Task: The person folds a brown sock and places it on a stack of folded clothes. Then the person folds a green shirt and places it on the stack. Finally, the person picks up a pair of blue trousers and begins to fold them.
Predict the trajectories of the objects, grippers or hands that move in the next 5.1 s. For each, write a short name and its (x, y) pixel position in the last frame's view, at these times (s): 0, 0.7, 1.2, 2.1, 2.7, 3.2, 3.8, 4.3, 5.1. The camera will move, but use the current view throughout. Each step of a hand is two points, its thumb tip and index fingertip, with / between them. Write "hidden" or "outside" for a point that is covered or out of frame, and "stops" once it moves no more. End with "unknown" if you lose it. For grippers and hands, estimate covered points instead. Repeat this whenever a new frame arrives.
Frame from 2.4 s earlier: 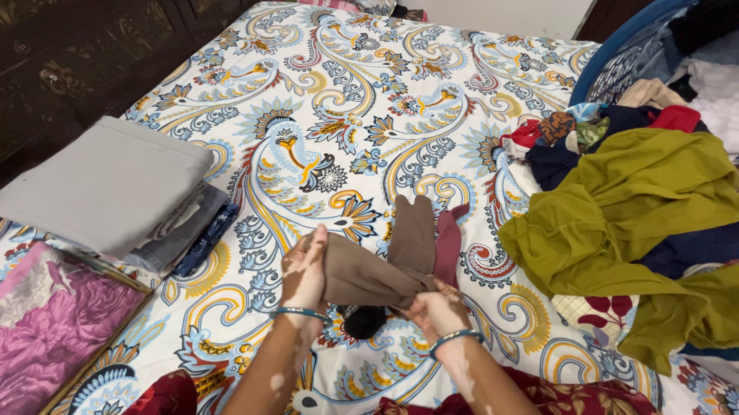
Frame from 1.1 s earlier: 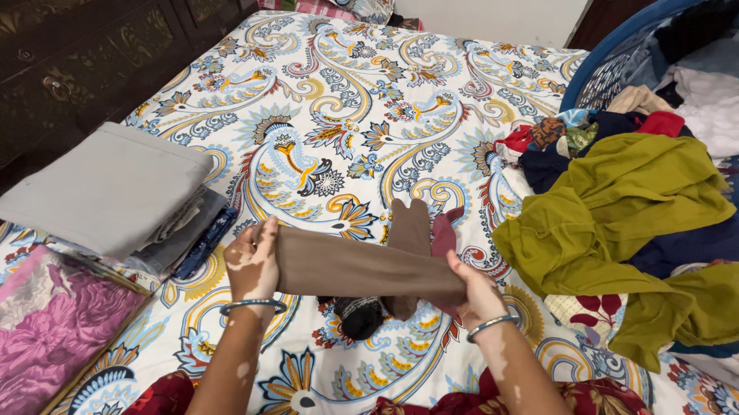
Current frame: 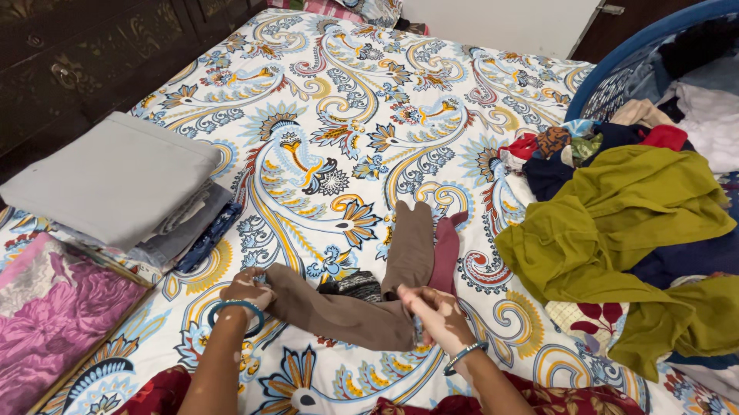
brown sock: (335, 317) (326, 315) (319, 318) (312, 235) (309, 217) (307, 216) (310, 222) (300, 226) (300, 226)
brown sock: (410, 251) (410, 251) (410, 251) (410, 251) (410, 251) (410, 251) (404, 251) (411, 260) (291, 265)
left hand: (268, 291)/(262, 274) (239, 283)/(261, 288) (272, 311)/(273, 314) (255, 212)/(248, 219) (261, 226)/(236, 226) (295, 240)/(297, 216) (302, 242)/(261, 223) (381, 258)/(366, 249) (249, 230)/(249, 228)
right hand: (402, 292)/(403, 305) (420, 310)/(423, 312) (393, 324)/(417, 325) (391, 238)/(399, 222) (380, 223)/(399, 200) (323, 236)/(315, 224) (393, 219)/(394, 218) (423, 245)/(428, 232) (391, 285)/(388, 276)

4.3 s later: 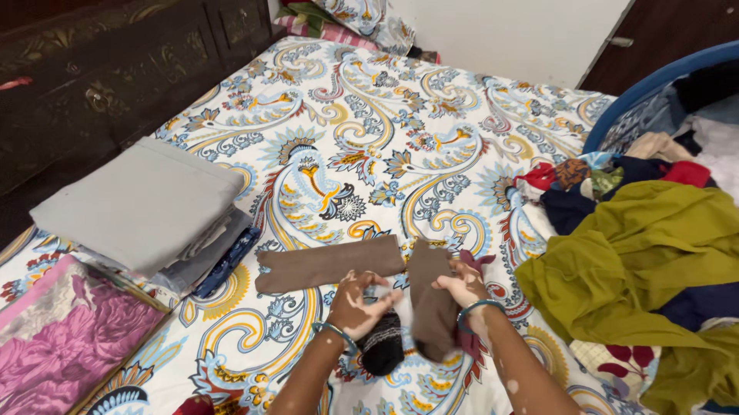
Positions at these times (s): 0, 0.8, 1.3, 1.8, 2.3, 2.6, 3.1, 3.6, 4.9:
brown sock: (431, 297) (316, 310) (312, 313) (311, 269) (324, 254) (319, 249) (318, 251) (332, 253) (275, 295)
left hand: (401, 294)/(384, 283) (270, 261)/(269, 259) (269, 292)/(248, 285) (261, 288)/(272, 259) (274, 281)/(281, 249) (278, 266)/(264, 235) (312, 285)/(283, 252) (305, 282)/(279, 250) (269, 249)/(299, 247)
right hand: (440, 279)/(444, 265) (409, 320)/(404, 311) (388, 291)/(404, 308) (401, 271)/(402, 248) (405, 266)/(403, 234) (404, 251)/(411, 230) (349, 269)/(360, 239) (385, 264)/(405, 242) (339, 310)/(307, 293)

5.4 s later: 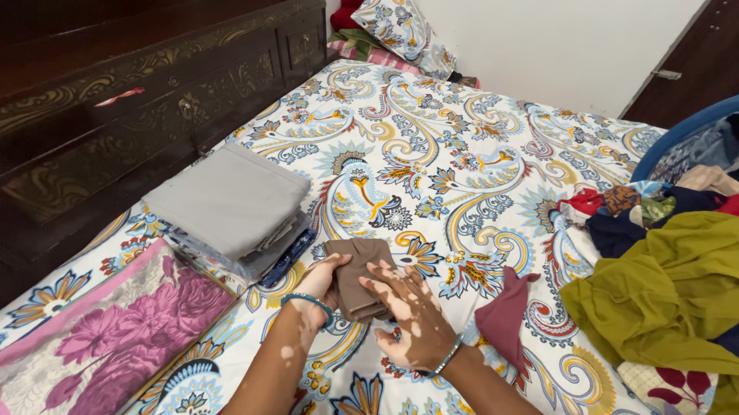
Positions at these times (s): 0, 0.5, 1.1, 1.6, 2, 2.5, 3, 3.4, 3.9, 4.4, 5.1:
brown sock: (360, 277) (340, 275) (36, 387) outside outside outside outside hidden hidden hidden hidden
black and grey striped sock: (430, 340) (430, 340) (430, 340) (430, 340) (430, 340) (430, 340) (430, 340) (430, 340) (413, 324) (417, 324) (730, 411)
maroon sock: (506, 315) (506, 315) (506, 315) (506, 315) (506, 315) (506, 315) (506, 315) (506, 315) (506, 315) (497, 318) (682, 368)
left hand: (346, 253)/(361, 251) (336, 271)/(340, 255) (60, 393)/(57, 356) outside outside outside outside/(55, 405) (368, 315)/(376, 310) (455, 400)/(462, 370) (432, 363)/(436, 322) (594, 352)/(601, 352)
right hand: (384, 331)/(365, 282) (359, 321)/(344, 281) (89, 405)/(99, 364) outside outside outside (151, 402)/(135, 400) (378, 367)/(367, 363) (511, 380)/(509, 366) (491, 364)/(490, 339) outside

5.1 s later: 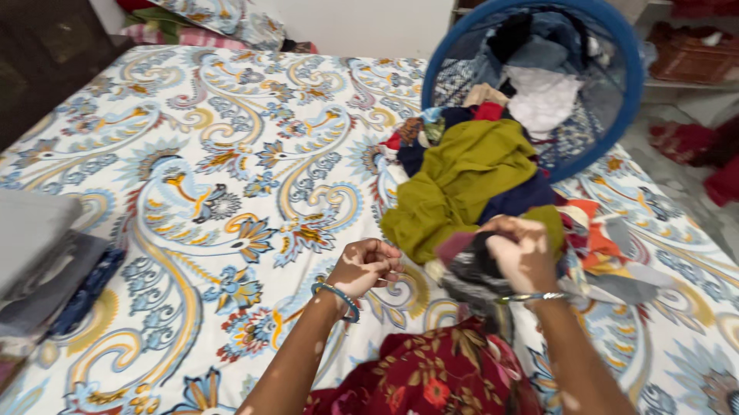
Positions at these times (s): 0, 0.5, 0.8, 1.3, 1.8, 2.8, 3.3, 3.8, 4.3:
maroon sock: (455, 247) (487, 307) stops
olive green garment: (462, 190) (462, 190) (466, 195) (453, 209) (321, 190) (234, 295) (239, 299) (232, 297) (235, 173)
left hand: (391, 261)/(397, 258) (446, 275)/(445, 260) (428, 264)/(429, 246) (362, 187)/(370, 173) (68, 71)/(58, 39) (132, 305)/(80, 297) (146, 328)/(116, 326) (123, 293)/(119, 304) (143, 240)/(154, 268)
right hand: (493, 242)/(483, 239) (502, 265)/(501, 250) (454, 260)/(455, 240) (469, 223)/(470, 202) (402, 227)/(413, 159) (288, 307)/(294, 244) (269, 337)/(288, 258) (279, 277)/(284, 256) (331, 118)/(330, 84)

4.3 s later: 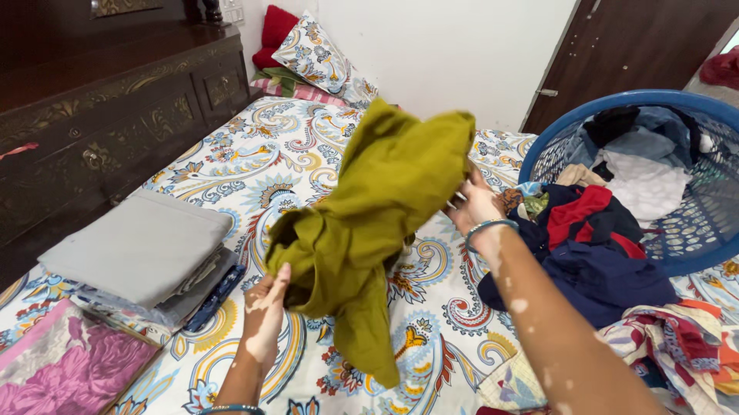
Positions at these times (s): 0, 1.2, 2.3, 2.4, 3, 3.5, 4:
olive green garment: (364, 225) (374, 290) (390, 319) (396, 323) (400, 334) (402, 332) (390, 325)
left hand: (285, 270)/(285, 296) (322, 321)/(295, 330) (389, 292)/(354, 267) (390, 326)/(359, 283) (412, 338)/(410, 313) (390, 309)/(403, 307) (355, 262)/(374, 264)
right hand: (454, 190)/(456, 161) (365, 293)/(365, 294) (474, 253)/(453, 244) (471, 272)/(450, 265) (443, 297)/(426, 289) (449, 296)/(438, 282) (429, 325)/(439, 291)

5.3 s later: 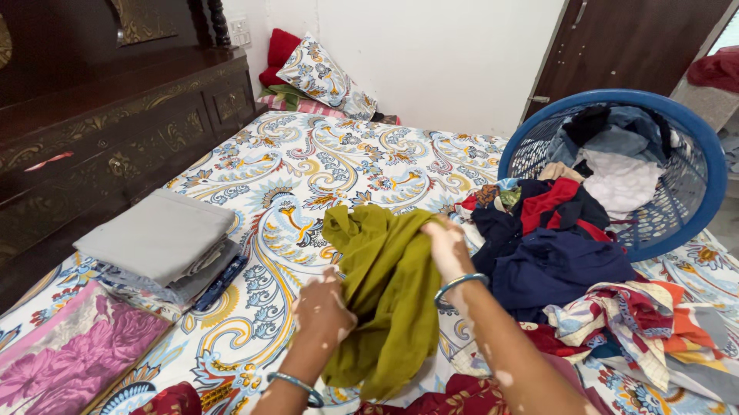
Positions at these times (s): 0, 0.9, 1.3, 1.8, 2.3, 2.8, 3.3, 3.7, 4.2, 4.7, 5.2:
olive green garment: (383, 294) (386, 276) (388, 306) (398, 305) (399, 308) (396, 308) (395, 309) (395, 308) (387, 306) stops
left hand: (348, 313)/(326, 273) (393, 190)/(382, 184) (396, 278)/(374, 240) (386, 271)/(388, 264) (373, 272)/(369, 254) (388, 287)/(372, 255) (380, 272)/(365, 261) (376, 271)/(390, 267) (370, 242)/(383, 247) (367, 248)/(385, 250) (358, 238)/(377, 241)
right hand: (427, 226)/(417, 218) (427, 249)/(430, 213) (431, 252)/(424, 243) (430, 264)/(441, 246) (410, 283)/(405, 265) (431, 266)/(433, 247) (420, 285)/(419, 260) (424, 272)/(422, 255) (411, 258)/(416, 251) (416, 252)/(408, 256) (434, 231)/(424, 217)

